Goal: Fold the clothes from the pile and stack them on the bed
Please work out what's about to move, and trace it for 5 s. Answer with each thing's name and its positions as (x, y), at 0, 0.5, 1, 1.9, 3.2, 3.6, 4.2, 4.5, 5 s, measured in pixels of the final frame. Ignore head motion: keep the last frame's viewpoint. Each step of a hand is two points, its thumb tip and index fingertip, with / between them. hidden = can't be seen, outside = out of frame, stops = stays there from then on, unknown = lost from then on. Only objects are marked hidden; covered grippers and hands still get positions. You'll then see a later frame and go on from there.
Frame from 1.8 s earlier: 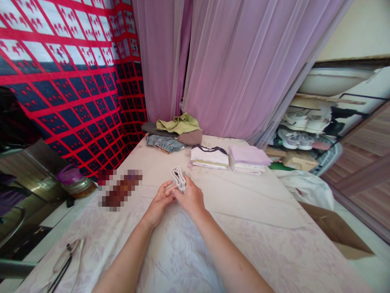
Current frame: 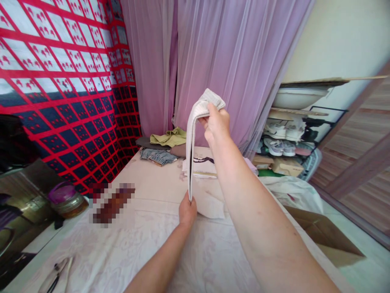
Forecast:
white ribbed pants: (191, 134) (200, 160) (204, 202) (206, 202) (209, 198) (206, 198) (201, 202) stops
right hand: (207, 101)/(208, 102) (261, 149)/(263, 148) (262, 206)/(266, 208) (262, 206)/(267, 204) (278, 186)/(274, 182) unknown

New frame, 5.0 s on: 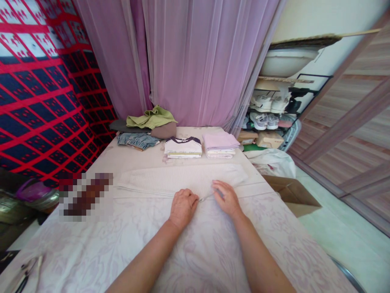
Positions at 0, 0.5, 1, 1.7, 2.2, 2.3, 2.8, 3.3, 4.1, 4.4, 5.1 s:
left hand: (196, 201)/(198, 200) (201, 207)/(200, 200) (201, 215)/(202, 206) (200, 213)/(206, 205) (201, 212)/(209, 206) (198, 209)/(205, 206) (157, 195)/(160, 192) (154, 192)/(156, 192) (149, 193)/(147, 183) (141, 191)/(139, 182) (141, 190)/(137, 183)
right hand: (215, 190)/(212, 188) (243, 175)/(243, 174) (243, 175)/(245, 171) (243, 175)/(245, 168) (207, 187)/(205, 178) (208, 188)/(204, 181) (200, 202)/(196, 202) (200, 201)/(197, 203) (193, 208)/(188, 196) (192, 209)/(187, 198) (191, 208)/(186, 198)

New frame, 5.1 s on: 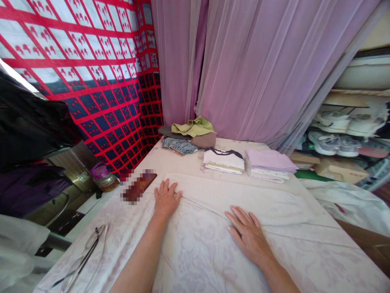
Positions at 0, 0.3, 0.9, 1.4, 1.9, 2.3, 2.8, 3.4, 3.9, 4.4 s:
left hand: (180, 191)/(176, 183) (178, 189)/(175, 183) (193, 185)/(187, 175) (187, 186)/(180, 174) (189, 186)/(182, 175) (212, 199)/(210, 188) (246, 228)/(247, 219) (249, 206)/(256, 191) (253, 197)/(253, 196) (241, 184)/(238, 184)
right hand: (230, 226)/(224, 213) (233, 223)/(226, 214) (257, 194)/(256, 186) (266, 196)/(268, 188) (250, 202)/(249, 192) (255, 208)/(253, 198) (299, 207)/(300, 207) (313, 233)/(295, 215) (302, 218)/(296, 215) (303, 201)/(304, 209)

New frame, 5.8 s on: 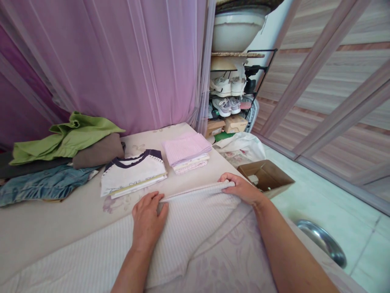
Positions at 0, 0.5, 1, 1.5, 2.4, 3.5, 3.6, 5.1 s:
white ribbed pants: (143, 240) (143, 245) (146, 250) (147, 247) (146, 251) (143, 256) (143, 256) (147, 250)
left hand: (163, 204)/(163, 196) (163, 204)/(162, 196) (170, 205)/(163, 192) (125, 222)/(128, 221) (120, 230)/(113, 242) (118, 227)/(111, 238) (119, 227)/(112, 238) (59, 254)/(52, 265)
right hand: (223, 191)/(222, 184) (223, 180)/(220, 176) (211, 181)/(207, 173) (183, 209)/(176, 204) (159, 204)/(162, 208) (154, 203)/(150, 202) (145, 212)/(140, 215) (146, 219)/(140, 220)

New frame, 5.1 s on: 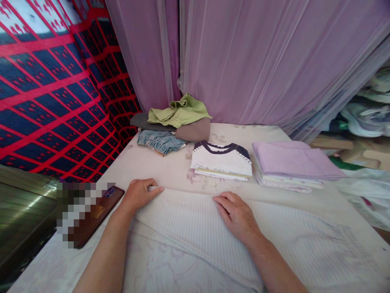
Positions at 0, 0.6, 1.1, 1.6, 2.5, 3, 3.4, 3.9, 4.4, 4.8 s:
left hand: (161, 188)/(156, 191) (154, 188)/(164, 184) (213, 227)/(216, 202) (213, 226)/(216, 202) (218, 232)/(225, 210) (221, 238)/(227, 213) (221, 238)/(227, 215) (221, 240)/(227, 215) (213, 225)/(213, 199) (206, 215)/(206, 193)
right hand: (220, 204)/(212, 201) (219, 204)/(211, 200) (232, 197)/(229, 197) (242, 199)/(239, 202) (243, 224)/(235, 225) (258, 211)/(247, 209) (246, 209)/(236, 205) (229, 212)/(225, 215) (248, 205)/(242, 208) (292, 212)/(284, 213)

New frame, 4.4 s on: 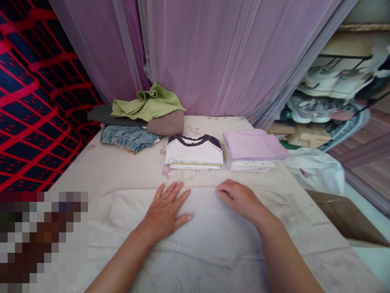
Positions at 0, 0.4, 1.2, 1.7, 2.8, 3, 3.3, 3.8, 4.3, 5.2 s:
white ribbed pants: (196, 224) (192, 220) (189, 219) (192, 219) (198, 220) (199, 218) (200, 218) (197, 221) (197, 222) (198, 216)
left hand: (190, 218)/(190, 192) (184, 210)/(183, 188) (150, 187)/(150, 188) (188, 216)/(188, 192) (199, 255)/(204, 244) (200, 259)/(204, 241) (201, 261)/(204, 231) (188, 249)/(191, 239) (179, 247)/(185, 232) (177, 247)/(181, 227)
right hand: (221, 192)/(217, 196) (255, 191)/(250, 193) (256, 195)/(249, 193) (237, 220)/(233, 219) (232, 262)/(217, 256) (225, 261)/(218, 257) (229, 269)/(222, 269) (222, 264)/(213, 254) (203, 260)/(200, 261) (187, 253)/(184, 255)

